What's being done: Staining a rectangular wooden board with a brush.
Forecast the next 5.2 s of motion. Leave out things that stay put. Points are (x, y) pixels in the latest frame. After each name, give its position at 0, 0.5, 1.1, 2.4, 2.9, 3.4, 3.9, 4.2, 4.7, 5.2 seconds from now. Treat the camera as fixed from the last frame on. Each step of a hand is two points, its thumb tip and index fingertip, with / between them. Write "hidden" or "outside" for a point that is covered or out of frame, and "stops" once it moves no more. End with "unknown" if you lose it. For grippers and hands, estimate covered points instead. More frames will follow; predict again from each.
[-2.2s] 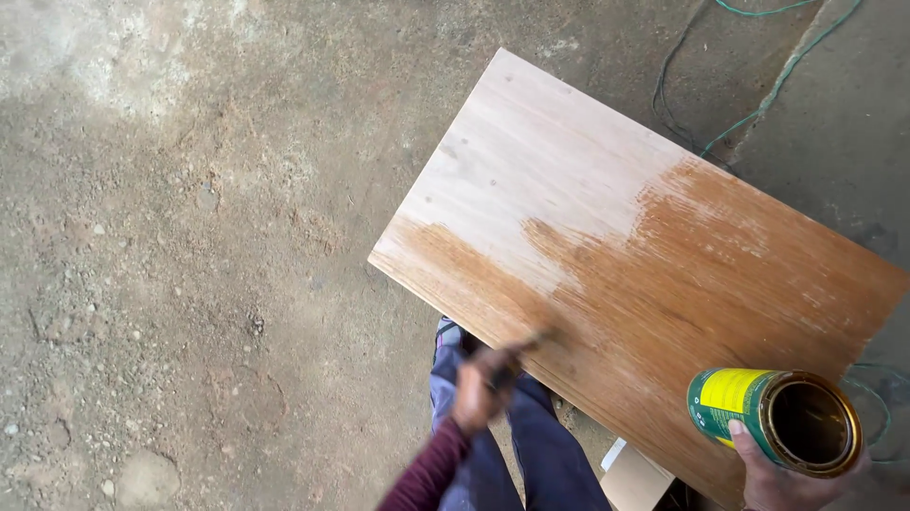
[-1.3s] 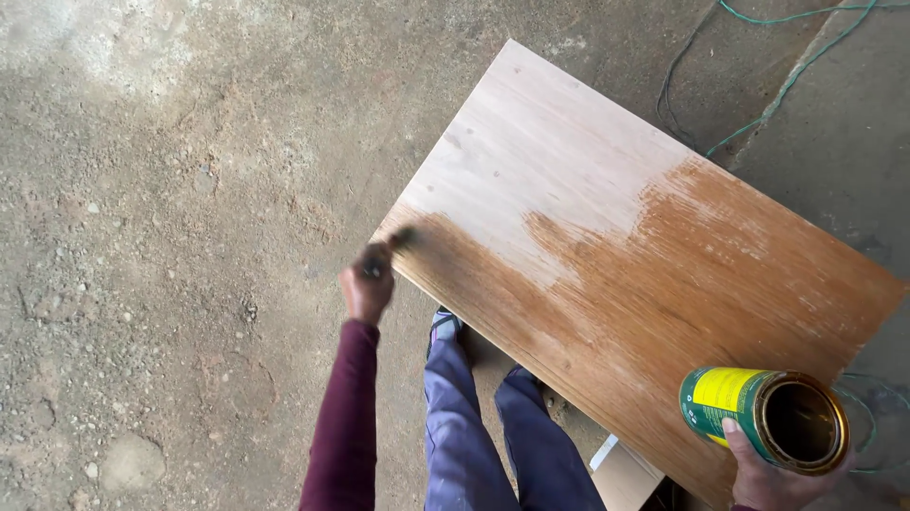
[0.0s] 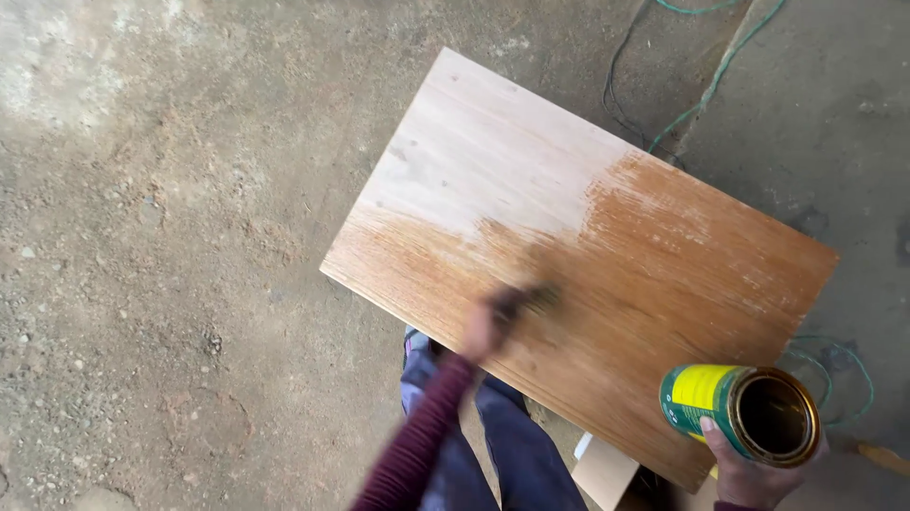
paintbrush with dark handle: (522, 298) (551, 368) (378, 233) (382, 179) (557, 261) (497, 237) (353, 172) (529, 283) (503, 257) (393, 228)
green and yellow can of wood stain: (741, 412) (743, 410) (744, 415) (650, 372) (652, 379) (660, 387) (682, 387) (689, 383) (668, 365) (666, 354)
left hand: (510, 316)/(526, 302) (551, 390)/(553, 372) (394, 250)/(391, 234) (385, 181)/(389, 183) (546, 267)/(552, 254) (500, 246)/(508, 236) (374, 182)/(375, 180) (520, 309)/(532, 288) (486, 275)/(496, 258) (410, 251)/(415, 242)
right hand: (710, 426)/(795, 413) (712, 426)/(796, 420) (711, 421)/(783, 401) (617, 389)/(705, 381) (615, 392)/(703, 379) (625, 397)/(715, 391) (646, 403)/(737, 388) (655, 398)/(733, 373) (637, 380)/(720, 356) (636, 372)/(709, 339)

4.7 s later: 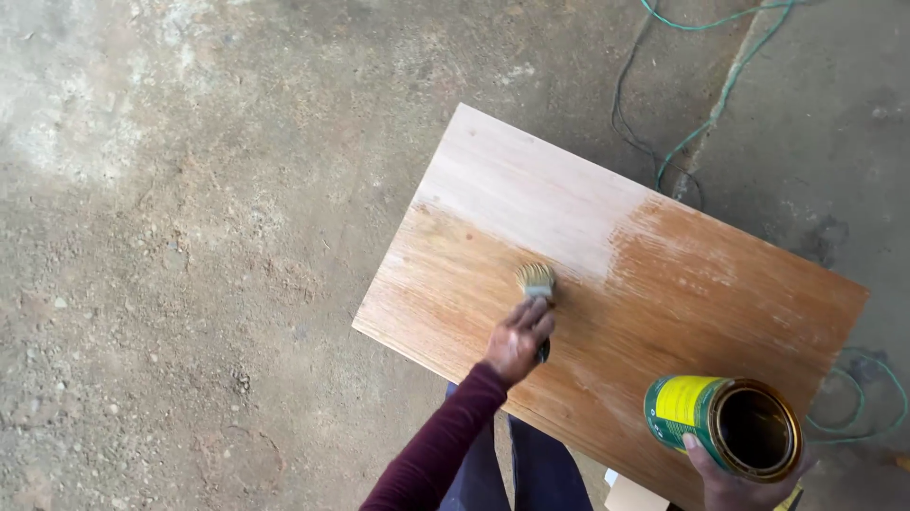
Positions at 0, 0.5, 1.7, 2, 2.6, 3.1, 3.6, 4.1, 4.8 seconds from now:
paintbrush with dark handle: (539, 301) (425, 275) (553, 380) (668, 408) (576, 278) (615, 324) (601, 322) (642, 323) (654, 325)
green and yellow can of wood stain: (724, 423) (723, 414) (815, 463) (832, 478) (736, 429) (614, 338) (601, 333) (610, 329) (617, 329)
left hand: (522, 319)/(532, 302) (444, 297)/(449, 289) (558, 415)/(567, 396) (650, 419)/(663, 416) (577, 297)/(582, 275) (618, 334)/(619, 313) (606, 333)/(613, 313) (658, 326)/(644, 313) (669, 321)/(659, 316)
right hand: (692, 439)/(778, 415) (692, 433)/(768, 399) (778, 483)/(882, 471) (790, 497)/(904, 493) (695, 450)/(798, 428) (576, 367)/(653, 318) (557, 363)/(639, 306) (565, 352)/(649, 306) (572, 352)/(660, 309)

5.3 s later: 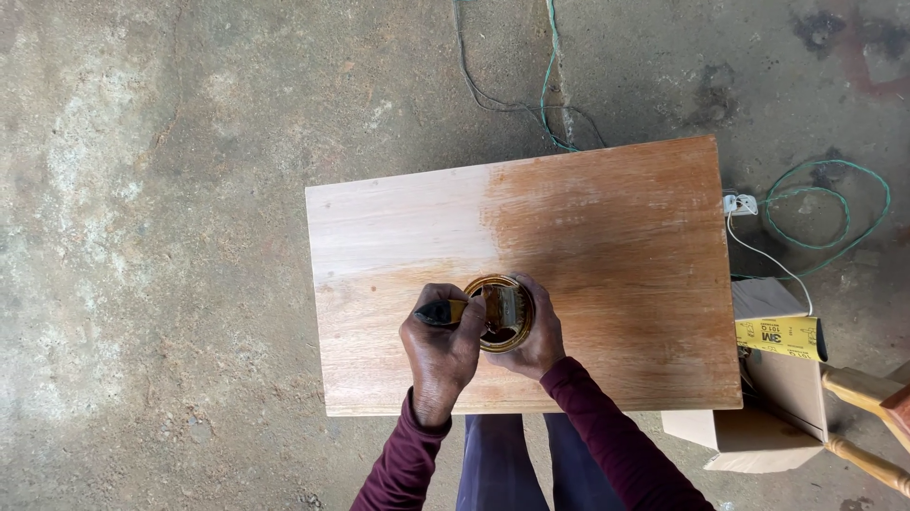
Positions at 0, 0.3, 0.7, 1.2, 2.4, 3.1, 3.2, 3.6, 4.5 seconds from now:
paintbrush with dark handle: (472, 309) (455, 314) (414, 321) (352, 276) (396, 281) (350, 289) (316, 295) (414, 254) (520, 235)
green and yellow can of wood stain: (498, 312) (502, 305) (507, 304) (519, 290) (629, 263) (634, 275) (633, 277) (649, 285) (691, 288)
left hand: (478, 299)/(469, 302) (459, 303)/(449, 308) (404, 313)/(398, 314) (367, 283)/(358, 272) (387, 285)/(390, 282) (343, 290)/(345, 290) (315, 294)/(312, 295) (442, 276)/(426, 252) (506, 244)/(501, 223)
right hand: (481, 348)/(521, 278) (486, 342)/(523, 274) (492, 343)/(524, 276) (505, 328)/(539, 264) (605, 301)/(667, 228) (611, 313)/(673, 241) (611, 314)/(673, 243) (623, 320)/(696, 259) (659, 321)/(736, 265)

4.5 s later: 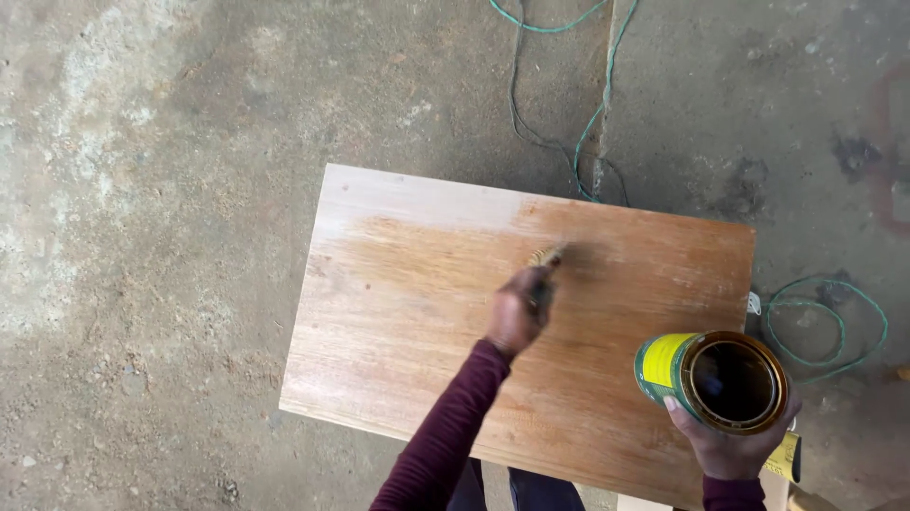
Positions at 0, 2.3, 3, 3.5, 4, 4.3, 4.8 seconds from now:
paintbrush with dark handle: (545, 273) (333, 186) (352, 187) (370, 235) (363, 250) (370, 257) (340, 257)
green and yellow can of wood stain: (712, 378) hidden hidden (631, 375) (603, 358) stops
left hand: (527, 278)/(529, 256) (360, 197)/(355, 182) (375, 204)/(370, 194) (364, 243)/(358, 229) (372, 267)/(367, 254) stops

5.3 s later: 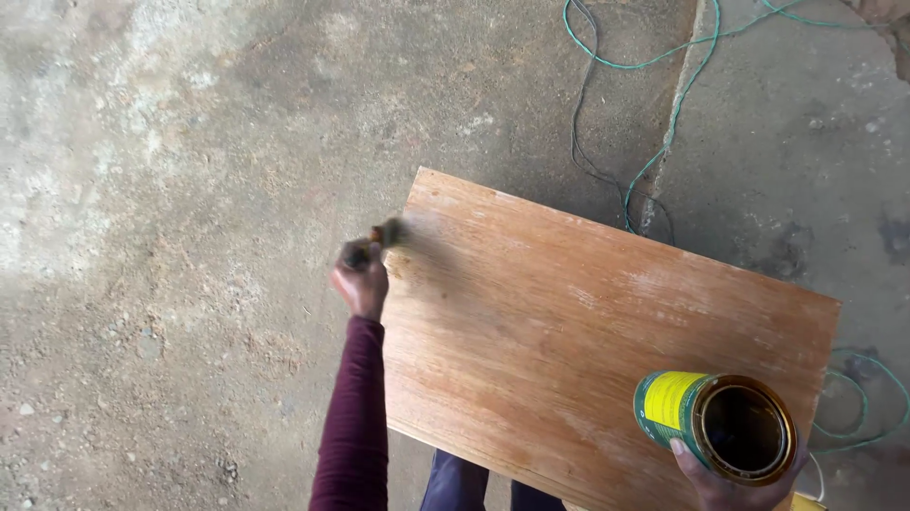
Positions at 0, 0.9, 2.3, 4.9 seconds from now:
paintbrush with dark handle: (374, 243) (461, 234) (699, 295) (363, 319)
green and yellow can of wood stain: (718, 422) (720, 430) (793, 492) (742, 455)
left hand: (379, 247)/(378, 244) (476, 261)/(470, 234) (667, 312)/(686, 287) (375, 319)/(373, 312)
right hand: (681, 447)/(772, 401) (684, 456)/(772, 411) outside/(851, 480) (715, 476)/(815, 451)

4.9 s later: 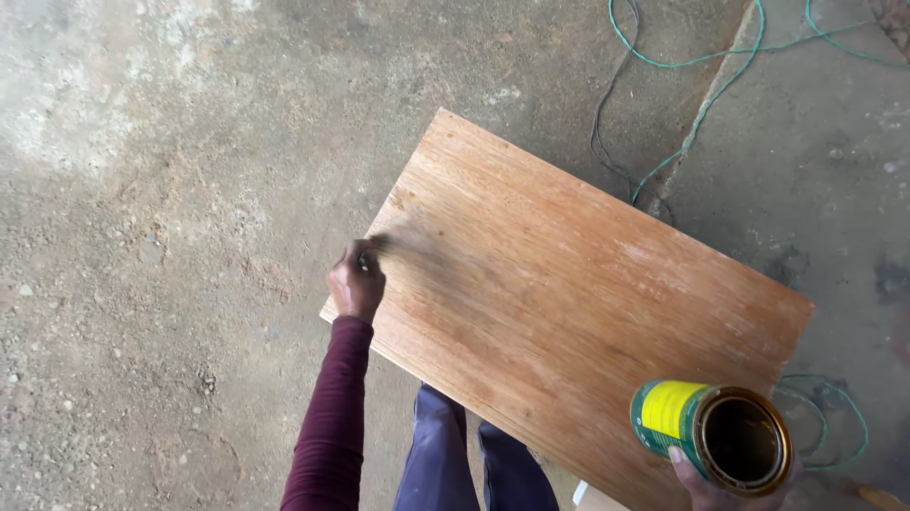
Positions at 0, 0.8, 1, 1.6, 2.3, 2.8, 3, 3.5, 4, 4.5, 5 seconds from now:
paintbrush with dark handle: (370, 251) (329, 298) (405, 349) (395, 297) (474, 221) (652, 248) (548, 181) (667, 258) (711, 247) (562, 155) (545, 153)
green and yellow can of wood stain: (712, 431) hidden hidden (786, 456) outside outside outside outside outside outside (725, 479)
left hand: (381, 253)/(380, 246) (342, 302)/(338, 297) (414, 376)/(411, 351) (412, 310)/(411, 305) (485, 228)/(489, 231) (648, 249)/(646, 247) (564, 193)/(560, 193) (654, 262)/(665, 258) (698, 271)/(716, 253) (572, 161)/(586, 152) (545, 153)/(544, 154)

